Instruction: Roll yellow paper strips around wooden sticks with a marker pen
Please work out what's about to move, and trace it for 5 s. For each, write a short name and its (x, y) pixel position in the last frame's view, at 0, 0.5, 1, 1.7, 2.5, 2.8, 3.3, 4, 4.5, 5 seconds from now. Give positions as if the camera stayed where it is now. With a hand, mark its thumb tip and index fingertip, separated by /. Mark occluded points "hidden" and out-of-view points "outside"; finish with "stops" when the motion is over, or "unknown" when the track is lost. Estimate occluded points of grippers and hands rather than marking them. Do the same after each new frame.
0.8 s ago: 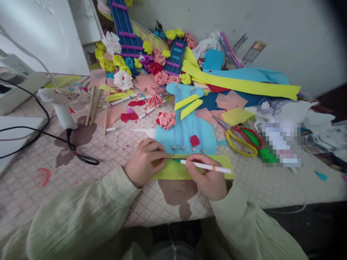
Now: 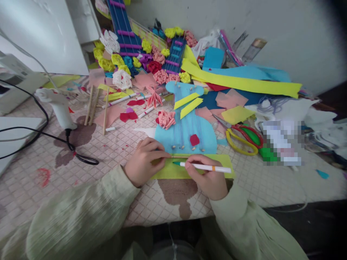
white marker pen with green tip: (203, 167) (209, 170) (204, 171) (204, 172) (204, 173) (206, 174) stops
right hand: (187, 164)/(187, 167) (190, 166)/(190, 169) (188, 166)/(187, 166) (186, 169)/(186, 171) (187, 169)/(186, 171) (188, 171)/(188, 174) (187, 170)/(187, 172) (188, 170)/(187, 172) (187, 171)/(187, 175) (186, 172)/(186, 176)

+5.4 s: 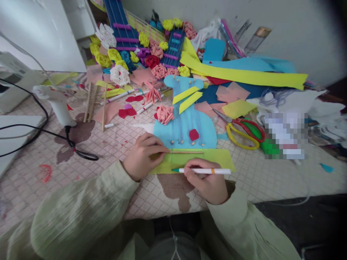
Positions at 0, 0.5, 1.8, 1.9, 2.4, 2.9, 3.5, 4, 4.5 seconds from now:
white marker pen with green tip: (203, 170) (202, 171) (203, 169) (202, 169) (290, 185) (257, 176) (234, 170) (251, 172) (269, 183)
long wooden stick: (175, 152) (175, 152) (175, 152) (175, 152) (177, 143) (108, 145) (121, 157) (120, 159) (120, 159)
left hand: (165, 151)/(171, 153) (165, 151)/(171, 153) (165, 151)/(171, 153) (165, 151)/(171, 153) (156, 144)/(165, 143) (94, 153)/(98, 149) (113, 170)/(119, 164) (108, 138)/(113, 132) (108, 131)/(114, 128)
right hand: (185, 169)/(185, 173) (185, 169)/(185, 174) (185, 166)/(185, 170) (184, 167)/(185, 171) (269, 168)/(267, 173) (238, 170)/(243, 161) (219, 171)/(220, 155) (236, 168)/(235, 156) (259, 170)/(251, 160)

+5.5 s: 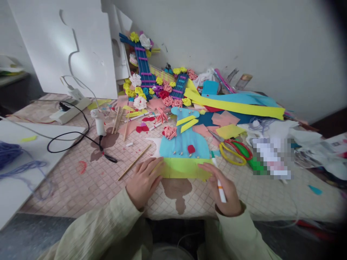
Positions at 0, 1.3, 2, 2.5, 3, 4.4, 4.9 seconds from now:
white marker pen with green tip: (219, 182) (223, 158) (208, 161) (200, 159) (199, 160) stops
left hand: (160, 175)/(166, 164) (167, 157)/(170, 148) (167, 163)/(173, 162) stops
right hand: (209, 177)/(203, 165) (210, 163)/(213, 158) (204, 157)/(197, 155) (186, 157)/(186, 159) (185, 158)/(186, 161) (185, 162)/(185, 164) (185, 163)/(186, 165)

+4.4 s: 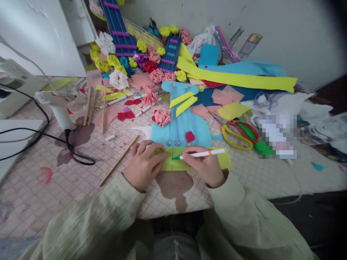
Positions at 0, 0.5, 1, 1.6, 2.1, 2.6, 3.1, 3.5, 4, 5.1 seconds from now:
white marker pen with green tip: (200, 155) (200, 156) (204, 167) (204, 165) (203, 165) (202, 166) (203, 167) (215, 169) (234, 156) (223, 156)
wide yellow paper strip: (187, 160) (187, 160) (187, 160) (187, 160) (187, 160) (187, 160) (187, 160) (187, 160) (190, 158) (189, 151)
left hand: (163, 158)/(170, 156) (163, 158)/(170, 155) (163, 158)/(170, 156) (165, 159)/(169, 156) (165, 158)/(169, 156) (165, 158)/(169, 155) (165, 158)/(169, 156) (164, 157)/(169, 147) (162, 154)/(171, 145) (166, 158)/(170, 158)
right hand: (183, 155)/(183, 157) (183, 157)/(185, 159) (185, 165)/(185, 164) (185, 162)/(184, 163) (184, 163)/(183, 164) (184, 165)/(183, 167) (184, 165)/(183, 167) (195, 165)/(193, 165) (217, 157)/(222, 147) (214, 147)/(199, 146)

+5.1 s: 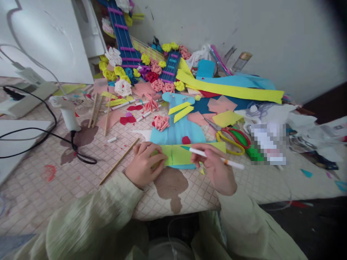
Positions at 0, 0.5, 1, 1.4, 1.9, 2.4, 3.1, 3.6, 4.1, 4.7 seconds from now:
white marker pen with green tip: (214, 157) (198, 157) (197, 158) (197, 158) (197, 159) (209, 160) (273, 192) (267, 192) (267, 191) hidden
small white pen cap: (112, 139) (112, 139) (112, 139) (112, 139) (112, 139) (112, 139) (112, 139) (112, 139) (111, 140) (153, 179)
left hand: (163, 160)/(167, 160) (164, 161)/(167, 160) (164, 161)/(168, 159) (164, 161)/(167, 160) (164, 161)/(168, 160) (164, 160)/(167, 160) (151, 150)/(153, 139) (103, 206)/(108, 194) (114, 140)/(114, 140) (154, 187)/(160, 180)
right hand: (206, 150)/(193, 149) (182, 158)/(183, 160) (182, 159)/(181, 161) (181, 160)/(181, 163) (182, 161)/(182, 165) (191, 160)/(190, 162) (252, 171)/(250, 168) (249, 171)/(245, 166) (246, 173)/(242, 168) (204, 189)/(199, 194)

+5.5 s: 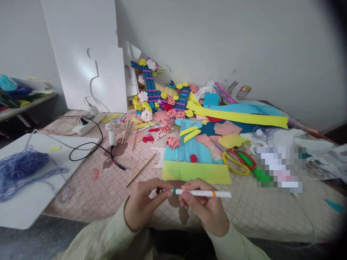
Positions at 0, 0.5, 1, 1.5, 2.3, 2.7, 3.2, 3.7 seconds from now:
white marker pen with green tip: (201, 193) (151, 159) (146, 136) stops
long wooden stick: (141, 170) (141, 170) (141, 170) (144, 167) (132, 148) (126, 139) stops
wide yellow paper strip: (196, 173) (196, 173) (196, 173) (196, 173) (196, 173) (193, 173) (188, 175) (183, 172)
left hand: (173, 194)/(174, 193) (144, 165)/(144, 166) (146, 144)/(139, 149) (141, 171)/(139, 174) unknown
right hand: (184, 195)/(183, 194) (196, 201)/(189, 202) (249, 200)/(240, 208) (242, 190)/(234, 197) (237, 186)/(234, 187) (227, 174)/(230, 168) (225, 161)/(223, 154) (232, 156)/(234, 157)

